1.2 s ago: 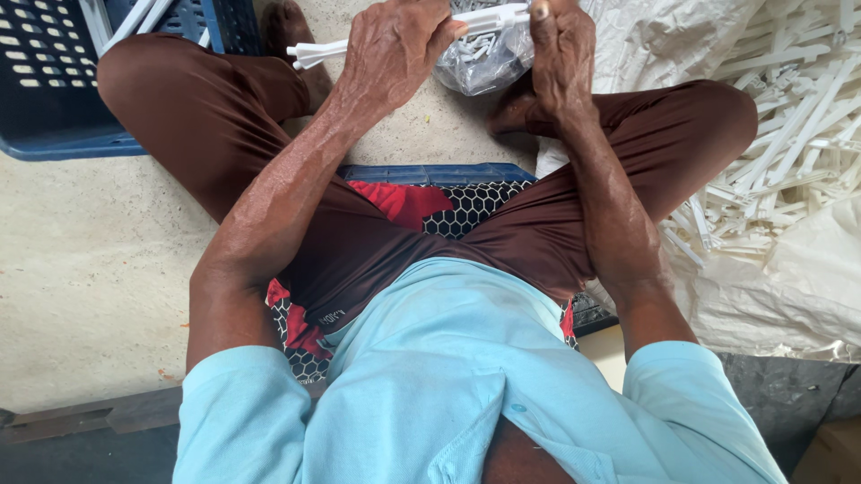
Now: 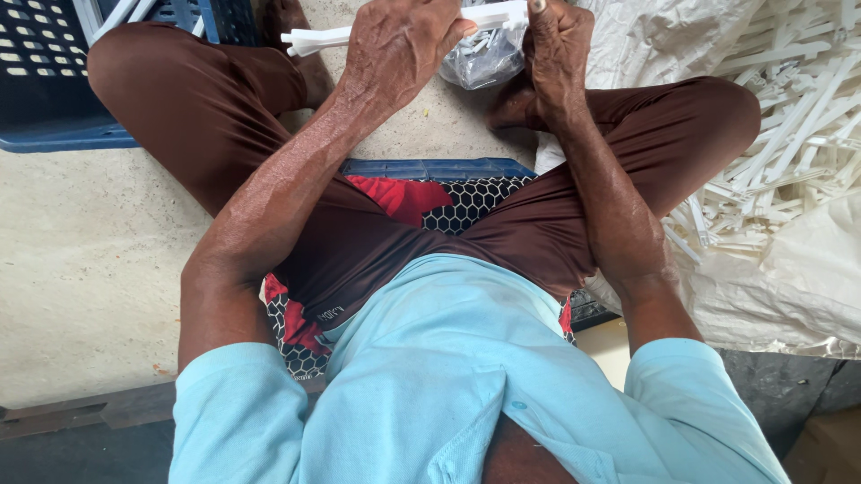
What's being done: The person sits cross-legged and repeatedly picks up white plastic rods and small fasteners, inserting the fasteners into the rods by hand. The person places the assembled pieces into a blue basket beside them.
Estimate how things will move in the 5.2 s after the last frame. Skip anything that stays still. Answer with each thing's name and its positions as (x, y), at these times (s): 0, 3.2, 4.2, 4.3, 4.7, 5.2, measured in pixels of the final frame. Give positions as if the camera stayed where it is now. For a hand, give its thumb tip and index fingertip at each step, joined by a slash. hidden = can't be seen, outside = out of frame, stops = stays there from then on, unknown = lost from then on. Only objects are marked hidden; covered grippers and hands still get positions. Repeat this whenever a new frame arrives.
white plastic rod: hidden (785, 92) outside outside outside outside
white plastic rod: hidden hidden outside (525, 4) outside outside
left hand: (471, 27)/(447, 16) outside outside outside (458, 23)/outside outside
right hand: (543, 5)/(536, 44) outside (495, 3)/(505, 15) (502, 11)/(506, 19) (473, 35)/(476, 9) outside

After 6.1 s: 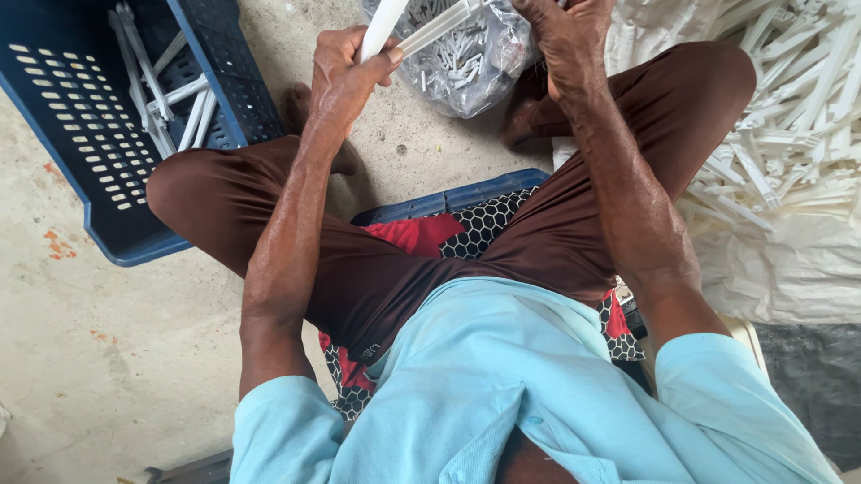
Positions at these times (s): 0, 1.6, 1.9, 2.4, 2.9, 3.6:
white plastic rod: (420, 39) (424, 54) stops
white plastic rod: (385, 20) (397, 37) stops
right hand: outside (516, 1)/(523, 17) (523, 6)/(526, 34) (527, 1)/(526, 32) (517, 4)/(513, 23) outside/(522, 22)

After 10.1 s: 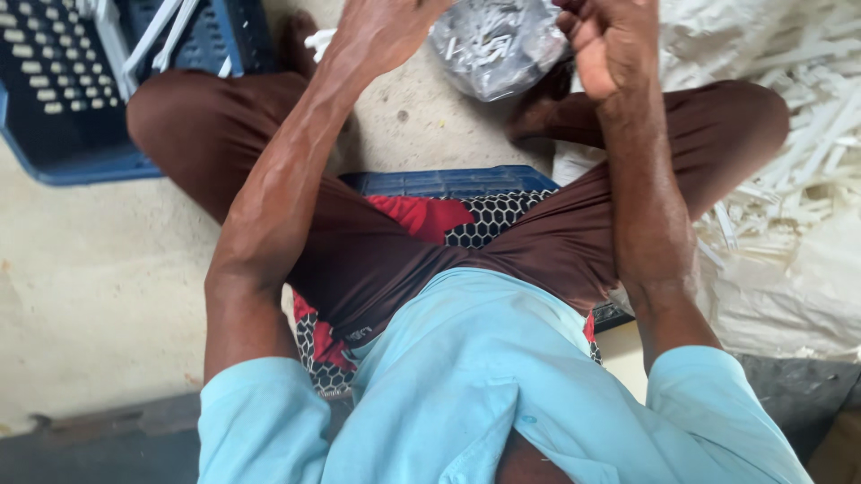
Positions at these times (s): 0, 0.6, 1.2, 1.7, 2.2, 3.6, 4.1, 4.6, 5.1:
right hand: outside outside (572, 2)/outside outside/(572, 4) (573, 4)/(562, 3) (583, 5)/(572, 15) outside/(576, 3) (589, 2)/(573, 10) (582, 3)/(576, 32)

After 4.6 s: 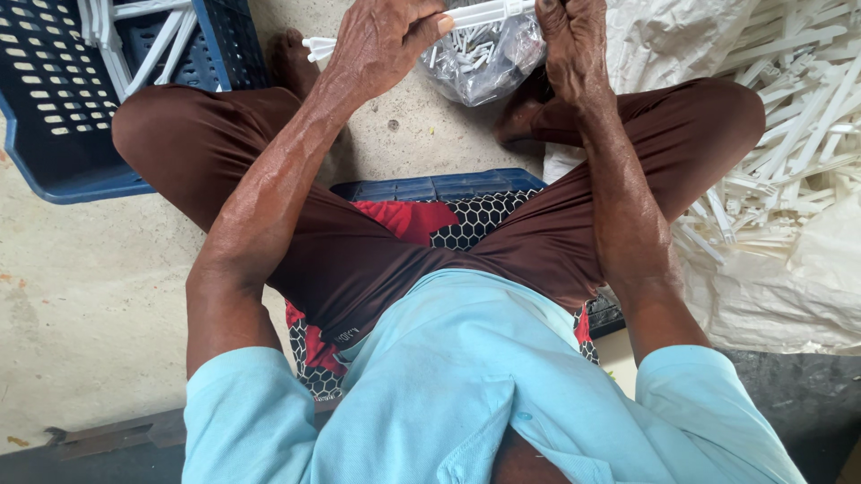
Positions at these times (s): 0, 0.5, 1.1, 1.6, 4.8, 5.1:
right hand: (553, 3)/(542, 12) (549, 5)/(549, 34) outside/(541, 28) outside/(547, 20) (437, 70)/(443, 79) (350, 83)/(357, 77)

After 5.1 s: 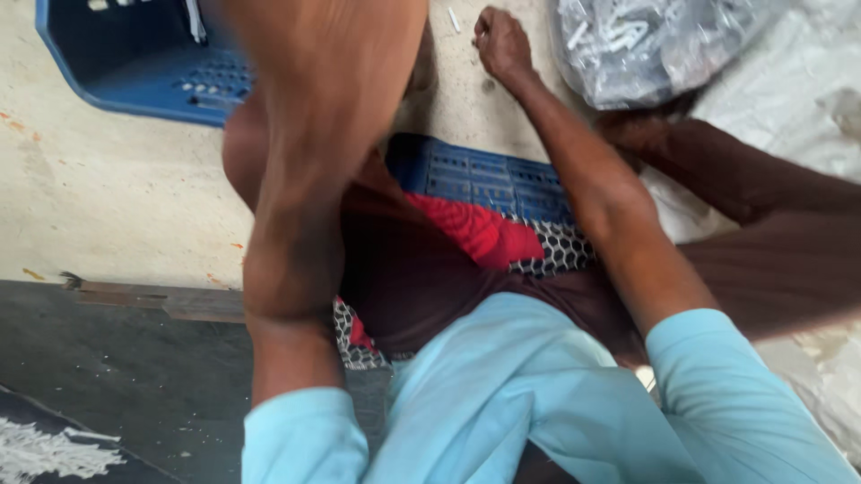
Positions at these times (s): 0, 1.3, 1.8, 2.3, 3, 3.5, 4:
small white fastener: (455, 20) (580, 36) (602, 42) hidden hidden hidden hidden
bunch of small white fasteners: hidden hidden hidden hidden (676, 34) (758, 197) (822, 325)
right hand: (464, 28)/(474, 23) (601, 6)/(602, 16) (614, 7)/(609, 18) outside outside unknown

